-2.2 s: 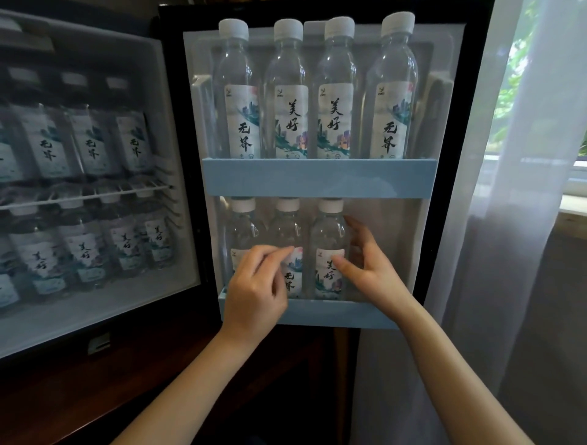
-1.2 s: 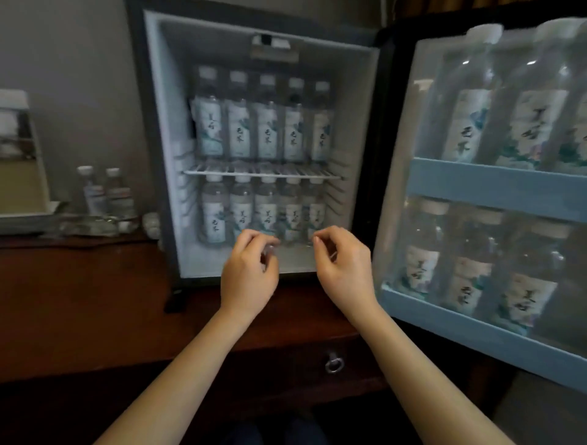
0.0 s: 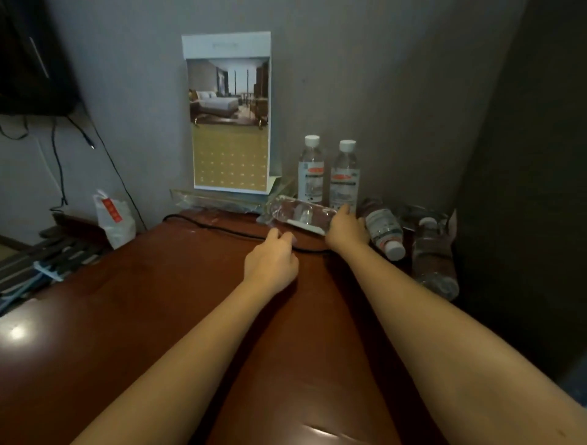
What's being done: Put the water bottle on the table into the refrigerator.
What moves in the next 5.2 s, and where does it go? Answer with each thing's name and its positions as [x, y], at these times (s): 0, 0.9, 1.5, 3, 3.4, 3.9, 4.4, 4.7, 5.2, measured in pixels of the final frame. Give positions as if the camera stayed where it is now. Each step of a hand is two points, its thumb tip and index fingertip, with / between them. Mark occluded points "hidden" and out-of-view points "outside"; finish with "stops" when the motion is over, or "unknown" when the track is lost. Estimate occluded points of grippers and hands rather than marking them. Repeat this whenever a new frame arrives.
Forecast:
clear water bottle with white cap: [307, 216] [292, 220] [424, 400] hidden hidden hidden hidden hidden hidden
left hand: [292, 247]/[293, 238] [292, 264]/[260, 207] outside/[414, 384] unknown
right hand: [330, 231]/[346, 209] [305, 171]/[320, 173] [410, 200]/[434, 235] unknown

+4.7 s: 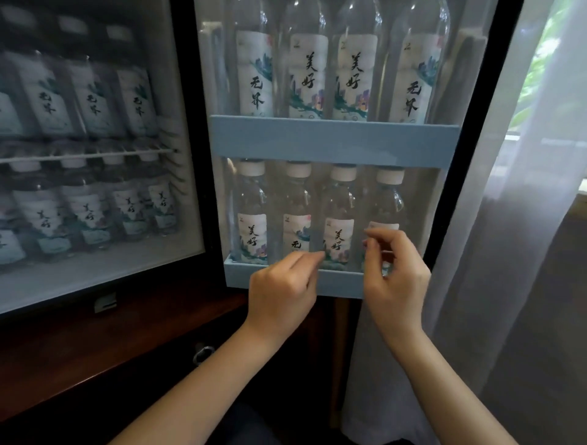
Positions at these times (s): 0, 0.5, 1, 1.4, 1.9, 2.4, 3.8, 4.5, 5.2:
clear water bottle with white cap: outside outside outside outside outside outside [52, 233] [77, 69] [117, 80]
left hand: [315, 263]/[320, 255] [61, 297]/[68, 290] outside outside outside outside [68, 248]/[38, 218] [91, 96]/[54, 67] [124, 124]/[100, 103]
right hand: [374, 240]/[366, 232] [117, 258]/[109, 254] outside outside outside outside [43, 270]/[59, 242] [62, 124]/[100, 72] [113, 135]/[137, 104]

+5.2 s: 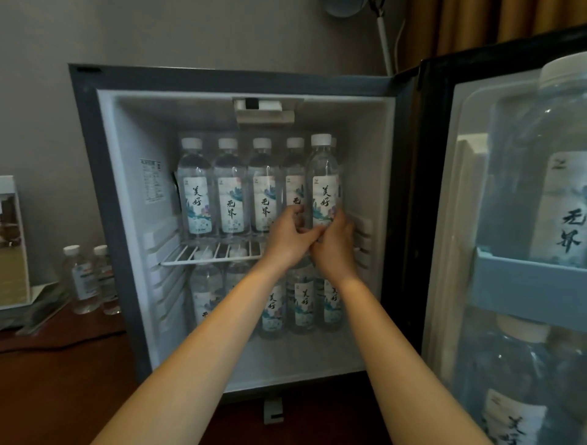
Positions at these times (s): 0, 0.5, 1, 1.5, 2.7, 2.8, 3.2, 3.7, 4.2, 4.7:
clear water bottle with white cap: [134, 307] [134, 307] [134, 307] [134, 307] [133, 303] [133, 303] [118, 308] [57, 350] [63, 350] [61, 356]
left hand: [322, 225]/[303, 203] [319, 225]/[311, 229] [142, 285]/[152, 279] [17, 371]/[26, 358] [58, 353]/[48, 334] [57, 355]/[48, 335] [60, 357]/[53, 338] [85, 371]/[77, 339] [65, 404]/[83, 350] [73, 407]/[84, 368]
right hand: [310, 233]/[333, 203] [310, 234]/[348, 210] [217, 307]/[220, 310] [68, 385]/[70, 392] [127, 334]/[132, 317] [129, 330]/[133, 316] [110, 307]/[115, 303] [37, 310]/[58, 302] [53, 384]/[72, 364] [66, 388]/[85, 339]

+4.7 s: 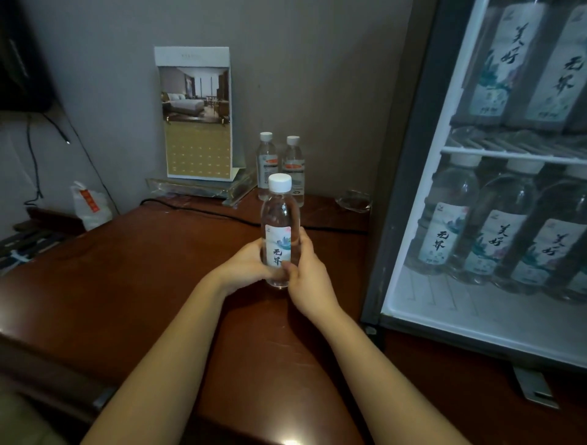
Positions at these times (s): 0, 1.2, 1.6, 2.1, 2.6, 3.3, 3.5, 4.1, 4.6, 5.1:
clear water bottle with white cap: [280, 231] [507, 206] outside outside outside outside outside outside stops
left hand: [287, 280]/[291, 250] outside/[571, 219] outside outside outside outside outside outside [366, 207]/[387, 207] [248, 224]/[259, 214]
right hand: [285, 263]/[299, 222] outside/[541, 208] outside outside outside outside outside outside [449, 254]/[437, 268] [288, 235]/[286, 228]

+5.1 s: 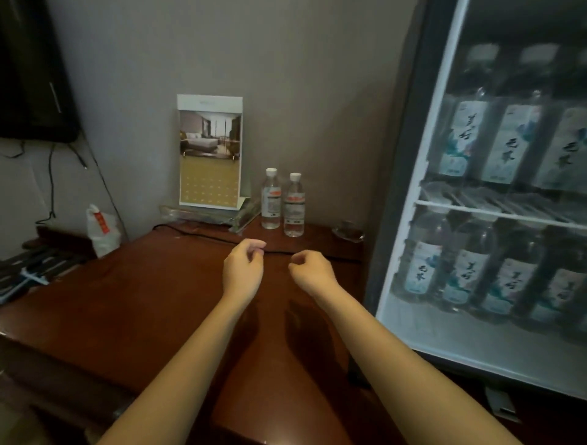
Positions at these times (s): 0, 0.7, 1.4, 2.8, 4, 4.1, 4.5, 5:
clear water bottle with white cap: [294, 206] [293, 203] [292, 208] [334, 294] outside outside outside [581, 126]
left hand: [256, 253]/[266, 246] [254, 245]/[260, 239] [248, 241]/[252, 236] [341, 252]/[328, 241] [578, 165]/[560, 101] [576, 163]/[555, 105] [562, 187]/[533, 126] [560, 194]/[526, 130]
right hand: [291, 264]/[288, 258] [283, 224]/[307, 213] [275, 217]/[291, 216] [341, 311]/[319, 296] outside outside [586, 185]/outside [583, 218]/[573, 178]

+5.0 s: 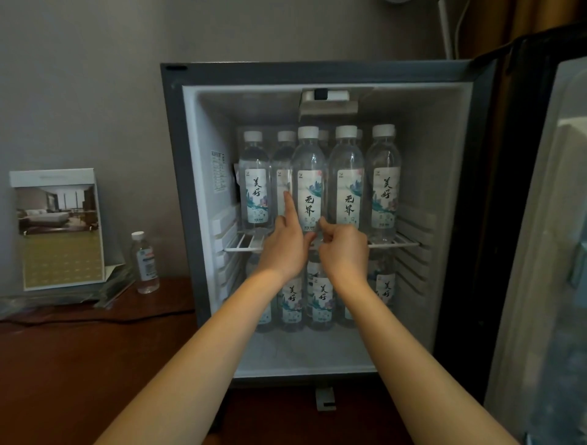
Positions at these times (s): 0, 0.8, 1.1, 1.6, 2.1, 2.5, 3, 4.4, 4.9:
clear water bottle with white cap: [144, 262] [144, 262] [144, 262] [144, 262] [144, 262] [145, 261] [117, 289] [281, 307] [305, 296]
left hand: [316, 227]/[286, 187] [221, 290]/[236, 265] [119, 330]/[137, 311] [85, 335]/[96, 321] [100, 309]/[108, 302] [107, 323]/[111, 312] [102, 340]/[85, 314] [292, 314]/[267, 329] [291, 307]/[284, 291]
right hand: [332, 241]/[325, 214] [258, 277]/[238, 272] [171, 330]/[140, 339] [144, 305]/[149, 295] [124, 282]/[157, 265] [132, 271]/[154, 260] [97, 300]/[122, 282] [308, 290]/[290, 282] [306, 295]/[301, 287]

